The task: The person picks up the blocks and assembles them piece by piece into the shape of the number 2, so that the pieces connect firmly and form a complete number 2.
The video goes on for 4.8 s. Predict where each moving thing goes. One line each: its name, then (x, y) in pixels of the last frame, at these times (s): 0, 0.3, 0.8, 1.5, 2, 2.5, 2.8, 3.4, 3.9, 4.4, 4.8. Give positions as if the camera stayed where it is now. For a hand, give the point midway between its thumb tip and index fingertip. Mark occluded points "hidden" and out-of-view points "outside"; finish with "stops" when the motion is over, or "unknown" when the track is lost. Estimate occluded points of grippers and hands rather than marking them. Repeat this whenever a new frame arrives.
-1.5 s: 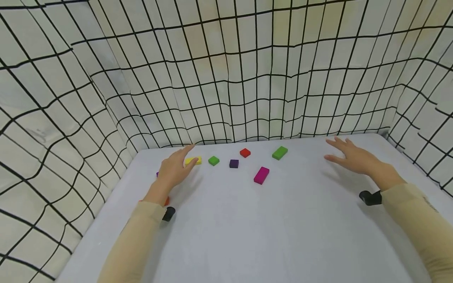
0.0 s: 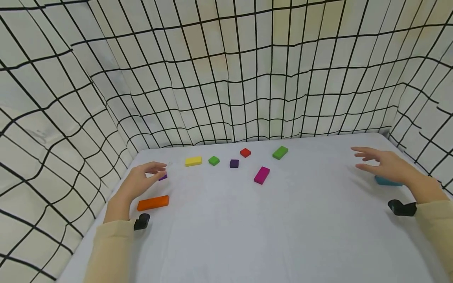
long orange block: (154, 203) (154, 203) (154, 203) (155, 205) (156, 204) (155, 205) (158, 203) (166, 201) (172, 201) (180, 201) (184, 201)
blue rectangular block: (388, 181) (388, 181) (388, 181) (389, 180) (389, 179) (388, 180) (388, 179) (378, 179) (374, 179) (368, 179) (361, 180)
left hand: (158, 169) (158, 178) (154, 189) (155, 203) (155, 202) (154, 203) (156, 201) (164, 197) (170, 197) (176, 197) (180, 196)
right hand: (343, 157) (351, 162) (362, 171) (372, 178) (373, 179) (372, 178) (371, 177) (360, 177) (355, 178) (349, 178) (342, 179)

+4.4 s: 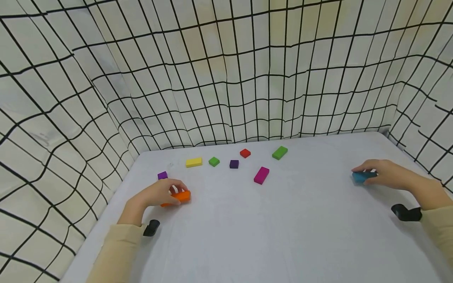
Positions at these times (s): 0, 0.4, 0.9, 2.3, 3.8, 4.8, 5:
long orange block: (176, 199) (180, 199) (187, 195) (211, 199) (237, 209) (250, 214) (252, 215)
blue rectangular block: (365, 177) (358, 178) (351, 181) (328, 188) (302, 204) (292, 211) (291, 211)
left hand: (176, 198) (180, 197) (186, 195) (210, 199) (235, 211) (249, 215) (250, 215)
right hand: (348, 177) (341, 178) (334, 182) (312, 191) (287, 204) (276, 212) (275, 213)

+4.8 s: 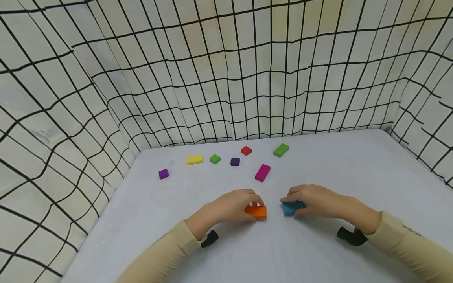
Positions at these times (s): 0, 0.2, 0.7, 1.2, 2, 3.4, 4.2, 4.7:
blue rectangular block: (294, 208) (292, 209) (288, 210) (285, 211) stops
left hand: (250, 213) (252, 213) (255, 213) (257, 214) (239, 214) (240, 214) (241, 192) (244, 175)
right hand: (277, 210) (276, 211) (272, 212) (270, 213) (280, 212) (278, 212) (272, 209) (267, 209)

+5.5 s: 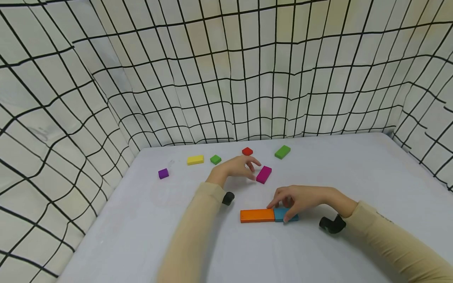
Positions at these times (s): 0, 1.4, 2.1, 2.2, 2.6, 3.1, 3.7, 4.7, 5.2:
magenta rectangular block: (264, 175) (258, 177) (252, 179) (252, 180) (251, 185) (250, 190) (249, 195) stops
left hand: (249, 171) (249, 176) (243, 179) (242, 180) (242, 185) (241, 191) (241, 195) (238, 197) (236, 196)

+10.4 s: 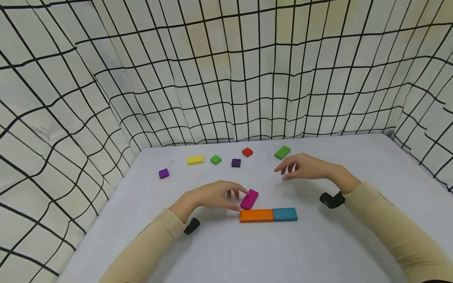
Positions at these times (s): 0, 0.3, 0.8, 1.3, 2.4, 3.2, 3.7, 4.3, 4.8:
long green block: (282, 153) (282, 153) (282, 153) (282, 152) (278, 155) (276, 162) (277, 165) (274, 172) (268, 177)
right hand: (270, 175) (273, 161) (273, 149) (274, 151) (269, 154) (268, 162) (268, 165) (265, 172) (260, 177)

